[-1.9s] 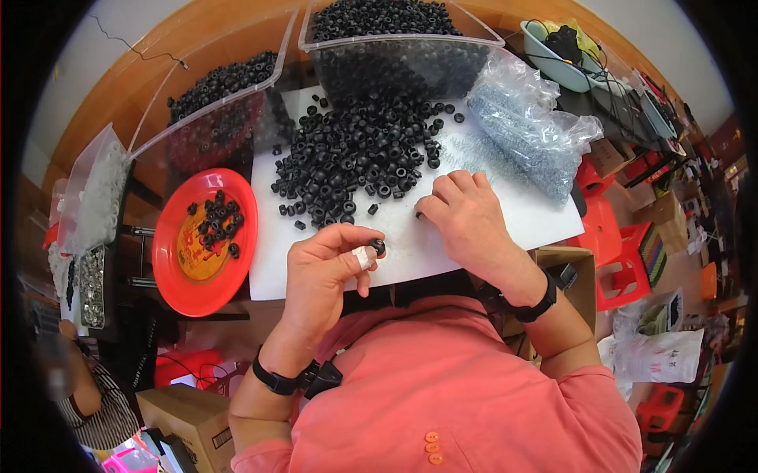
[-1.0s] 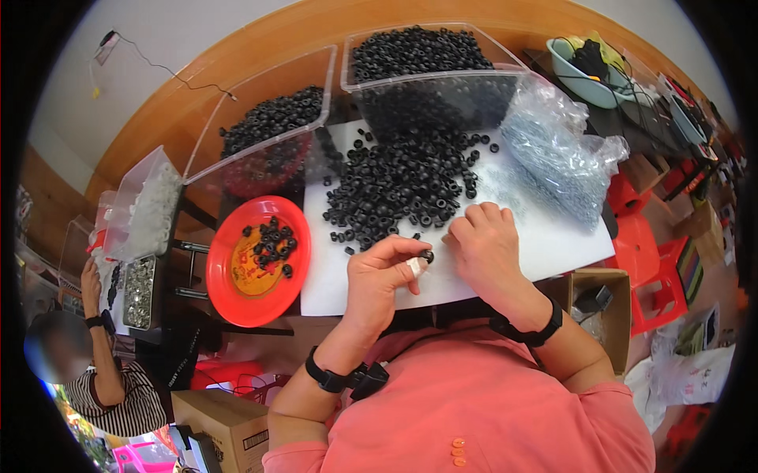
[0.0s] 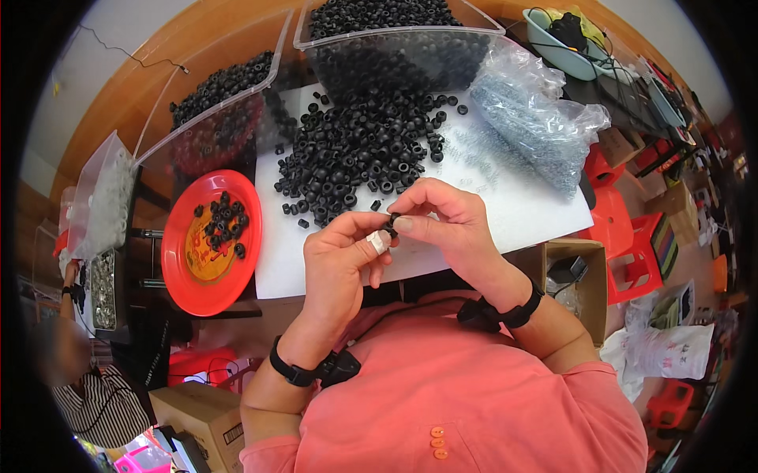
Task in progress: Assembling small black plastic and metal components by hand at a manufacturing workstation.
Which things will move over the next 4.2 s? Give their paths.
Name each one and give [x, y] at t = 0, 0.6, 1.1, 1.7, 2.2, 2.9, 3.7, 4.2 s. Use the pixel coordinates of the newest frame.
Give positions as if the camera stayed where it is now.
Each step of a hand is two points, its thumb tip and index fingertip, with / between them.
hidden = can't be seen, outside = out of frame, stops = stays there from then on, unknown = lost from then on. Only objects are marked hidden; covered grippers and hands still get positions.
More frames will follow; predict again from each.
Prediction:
round black plastic shell: [388, 231] [386, 231] [385, 234] [382, 234] [386, 237] [387, 235] [392, 253] hidden
small black plastic plunger: [394, 219] [392, 223] [392, 228] [388, 226] [392, 230] [392, 233] [398, 254] hidden
left hand: [383, 232]/[386, 219] [382, 236]/[382, 220] [383, 236]/[383, 222] [378, 237]/[377, 223] [381, 240]/[383, 226] [378, 229]/[381, 217] [387, 249]/[397, 247] [393, 251]/[409, 237]
right hand: [403, 224]/[397, 216] [399, 229]/[393, 223] [401, 230]/[393, 225] [395, 231]/[391, 222] [406, 232]/[402, 226] [389, 241]/[397, 232] [383, 254]/[400, 248] [415, 242]/[423, 231]

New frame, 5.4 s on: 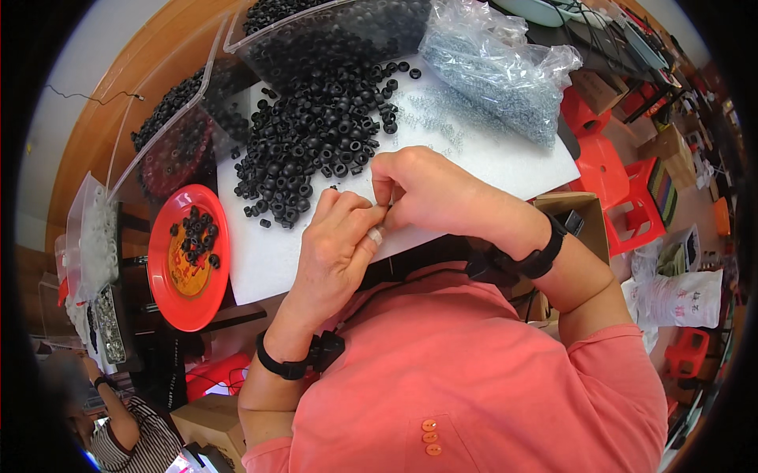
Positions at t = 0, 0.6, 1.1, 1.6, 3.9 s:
left hand: [376, 233]/[384, 218] [381, 219]/[385, 208] [386, 225]/[389, 210] [366, 222]/[362, 214] unknown
right hand: [391, 211]/[387, 196] [404, 201]/[402, 193] [402, 203]/[403, 197] [403, 207]/[407, 199] [626, 232]/[687, 58]

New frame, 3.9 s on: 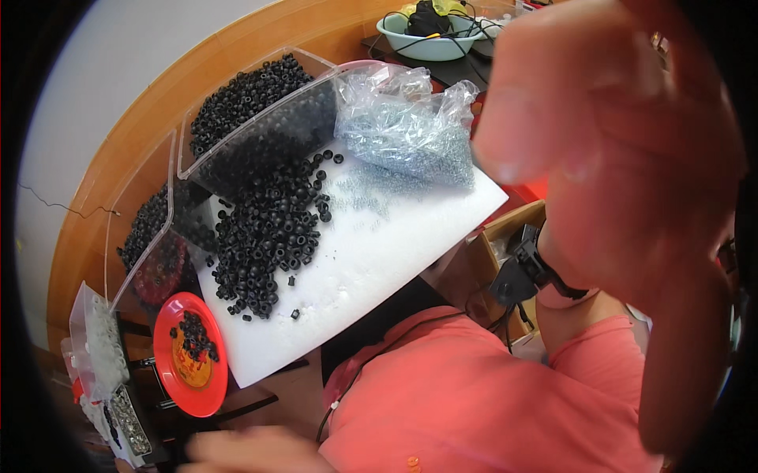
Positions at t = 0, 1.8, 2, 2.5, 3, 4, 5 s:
right hand: [480, 263]/[463, 98] [344, 226]/[327, 198] [361, 240]/[336, 207] [362, 229]/[352, 211] [374, 219]/[368, 209] [375, 255]/[377, 249] [391, 259]/[380, 255]

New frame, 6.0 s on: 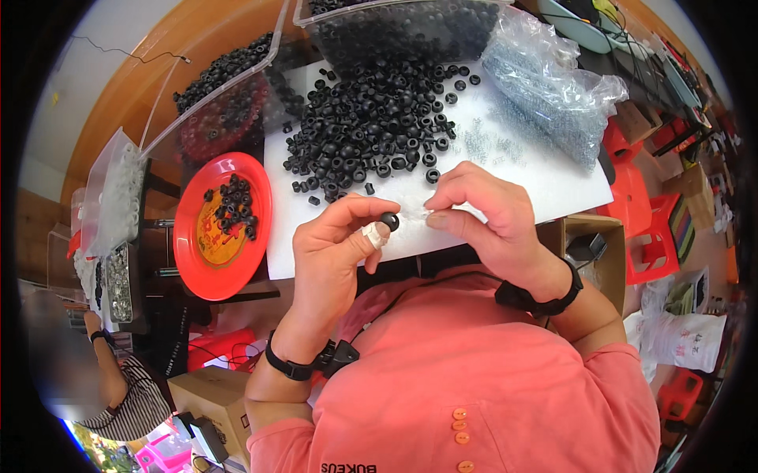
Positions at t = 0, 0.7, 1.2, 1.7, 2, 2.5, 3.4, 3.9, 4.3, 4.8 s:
round black plastic shell: [388, 221] [384, 229] [343, 194] [348, 205] [366, 198] [393, 186] [397, 192] [399, 196] stops
small black plastic plunger: hidden hidden [378, 215] [387, 206] [393, 200] [395, 175] [398, 185] [399, 188] [400, 192] [405, 192]
left hand: [384, 229]/[391, 205] [374, 222]/[381, 209] [334, 202]/[342, 181] [342, 211]/[349, 190] [358, 206]/[365, 187] [390, 190]/[393, 176] unknown
right hand: [434, 219]/[439, 208] [392, 238]/[384, 221] [395, 215]/[389, 208] [390, 225]/[391, 216] [399, 205]/[398, 195] [401, 181]/[399, 172] [410, 182]/[410, 179] [411, 189]/[410, 184] [411, 198]/[416, 193] [420, 201]/[417, 190]

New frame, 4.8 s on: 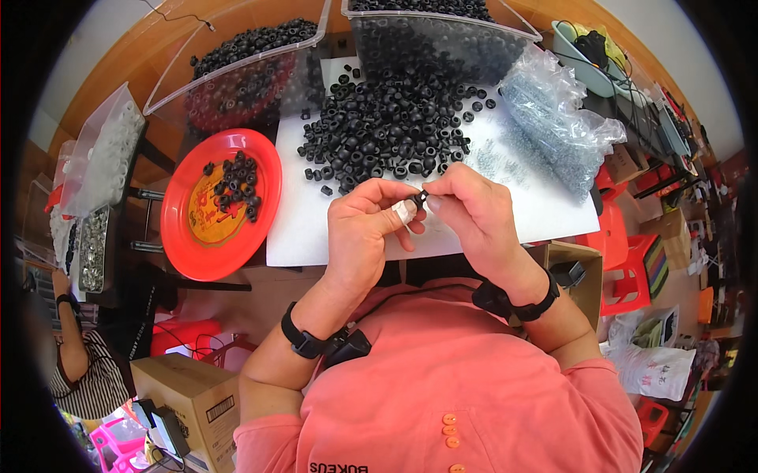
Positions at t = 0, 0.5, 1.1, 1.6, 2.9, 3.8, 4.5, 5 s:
round black plastic shell: [417, 201] [414, 201] [417, 201] [422, 222] hidden [418, 219] hidden hidden
small black plastic plunger: [424, 195] [420, 195] [421, 197] [425, 220] hidden [423, 219] hidden hidden
left hand: [409, 201]/[413, 190] [408, 200]/[413, 190] [406, 196]/[414, 191] [413, 213]/[421, 217] [419, 224]/[429, 217] [411, 225]/[412, 216] [420, 196]/[433, 183] [424, 195]/[441, 180]
right hand: [434, 206]/[435, 194] [430, 203]/[440, 203] [414, 209]/[431, 200] [410, 224]/[431, 216] [444, 215]/[450, 214] [453, 210]/[453, 207] [470, 170]/[466, 164] [461, 179]/[462, 170]

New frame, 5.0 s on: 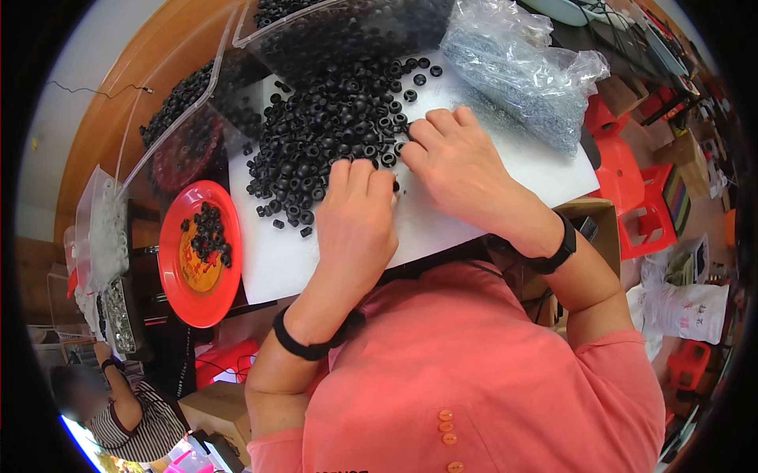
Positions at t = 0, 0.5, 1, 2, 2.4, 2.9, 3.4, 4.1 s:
round black plastic shell: [394, 187] [384, 212] [382, 208] hidden hidden [370, 210] [373, 200] [355, 220]
small metal spring: hidden [393, 195] [384, 200] [381, 184] [380, 177] [374, 187] [380, 190] [356, 218]
left hand: [378, 198]/[389, 179] [383, 227]/[386, 207] [380, 224]/[384, 201] [387, 214]/[384, 207] [372, 198]/[370, 189] [365, 199]/[361, 183] [357, 211]/[370, 188] [357, 228]/[361, 210]
right hand: [416, 168]/[415, 158] [404, 196]/[402, 188] [395, 201]/[388, 194] [394, 202]/[385, 184] [399, 185]/[390, 168] [383, 188]/[377, 178] [394, 198]/[390, 184] [368, 222]/[365, 211]

